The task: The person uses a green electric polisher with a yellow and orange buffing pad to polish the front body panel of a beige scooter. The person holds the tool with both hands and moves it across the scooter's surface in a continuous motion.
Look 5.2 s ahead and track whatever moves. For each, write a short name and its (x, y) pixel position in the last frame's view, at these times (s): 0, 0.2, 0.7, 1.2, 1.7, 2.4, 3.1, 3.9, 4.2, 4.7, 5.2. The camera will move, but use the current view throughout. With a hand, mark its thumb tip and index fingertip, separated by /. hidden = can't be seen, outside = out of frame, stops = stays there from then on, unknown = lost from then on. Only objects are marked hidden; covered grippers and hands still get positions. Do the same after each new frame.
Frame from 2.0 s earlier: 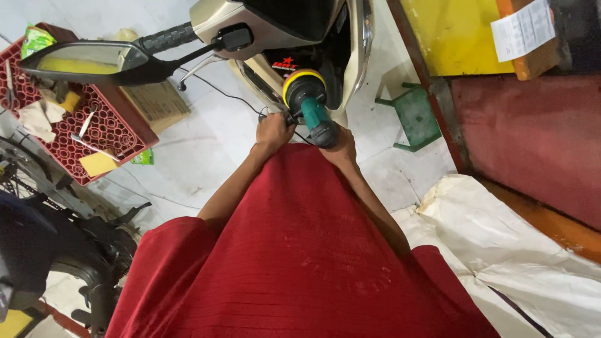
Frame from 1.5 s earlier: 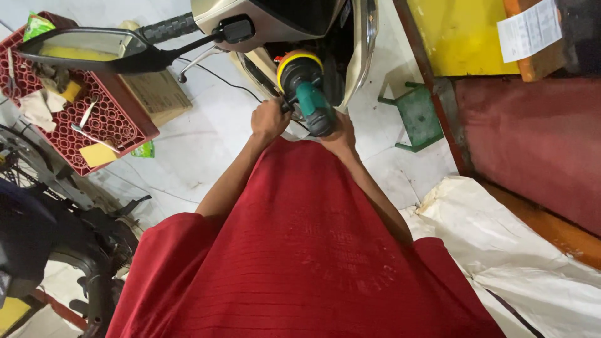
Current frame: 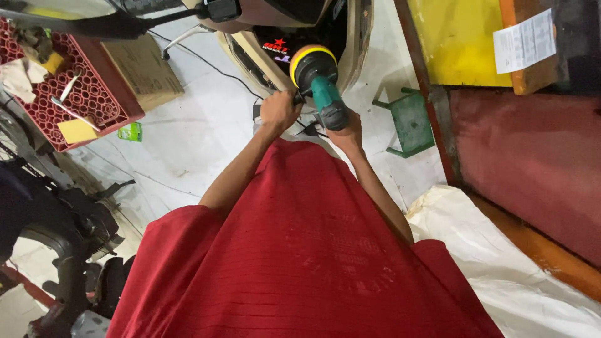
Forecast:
green electric polisher with yellow pad: (321, 87) (306, 93) (317, 96) (300, 105) (304, 92) (314, 104) (317, 112) (307, 109) (298, 103) (303, 82) (312, 84)
left hand: (300, 104)/(293, 100) (290, 111)/(284, 107) (299, 114)/(290, 111) (287, 121)/(280, 120) (286, 109)/(282, 106) (292, 113)/(282, 109) (295, 117)/(287, 111) (287, 118)/(280, 115) (283, 116)/(274, 112) (285, 96)/(275, 93) (293, 97)/(286, 92)
right hand: (325, 119)/(330, 115) (315, 125)/(325, 108) (323, 128)/(331, 117) (311, 131)/(319, 120) (313, 120)/(320, 115) (309, 130)/(318, 121) (307, 137)/(316, 128) (303, 137)/(313, 127) (302, 132)/(307, 127) (306, 112)/(312, 107) (314, 114)/(321, 109)

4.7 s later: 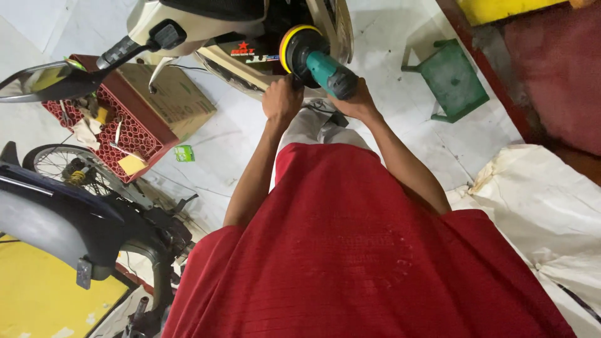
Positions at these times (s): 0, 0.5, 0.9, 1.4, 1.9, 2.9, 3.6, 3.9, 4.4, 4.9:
green electric polisher with yellow pad: (317, 63) (328, 62) (329, 61) (339, 55) (344, 65) (359, 51) (362, 63) (375, 39) (369, 62) (371, 49)
left hand: (301, 85)/(292, 84) (310, 83)/(302, 79) (311, 85)/(301, 82) (315, 79)/(307, 72) (321, 91)/(311, 82) (341, 82)/(332, 77) (346, 94)/(338, 86) (355, 73)/(344, 68) (352, 91)/(343, 87) (352, 79)/(343, 74)
right hand: (329, 94)/(336, 86) (339, 93)/(345, 86) (338, 95)/(345, 87) (340, 88)/(350, 76) (350, 100)/(360, 79) (374, 81)/(377, 70) (378, 93)/(386, 86) (387, 73)/(390, 63) (385, 94)/(394, 84) (386, 82)/(389, 70)

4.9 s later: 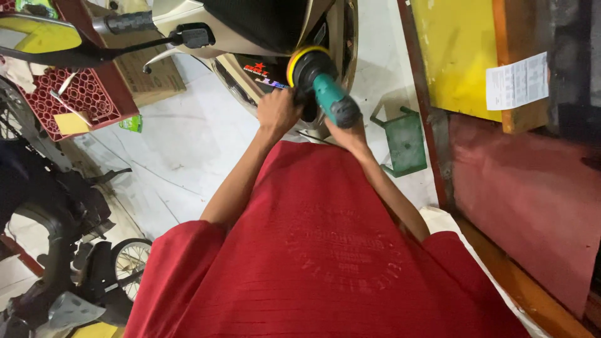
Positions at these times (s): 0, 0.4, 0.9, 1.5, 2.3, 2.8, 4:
green electric polisher with yellow pad: (323, 85) (325, 93) (316, 89) (332, 86) (332, 89) (316, 104) (267, 137)
left hand: (301, 103)/(294, 96) (305, 110)/(297, 106) (297, 109)/(290, 103) (308, 106)/(301, 98) (312, 107)/(305, 101) (298, 119)/(291, 115) (248, 152)/(244, 145)
right hand: (327, 117)/(332, 108) (329, 124)/(338, 114) (322, 121)/(328, 117) (332, 120)/(342, 114) (334, 122)/(343, 120) (320, 137)/(331, 125) (270, 167)/(278, 162)

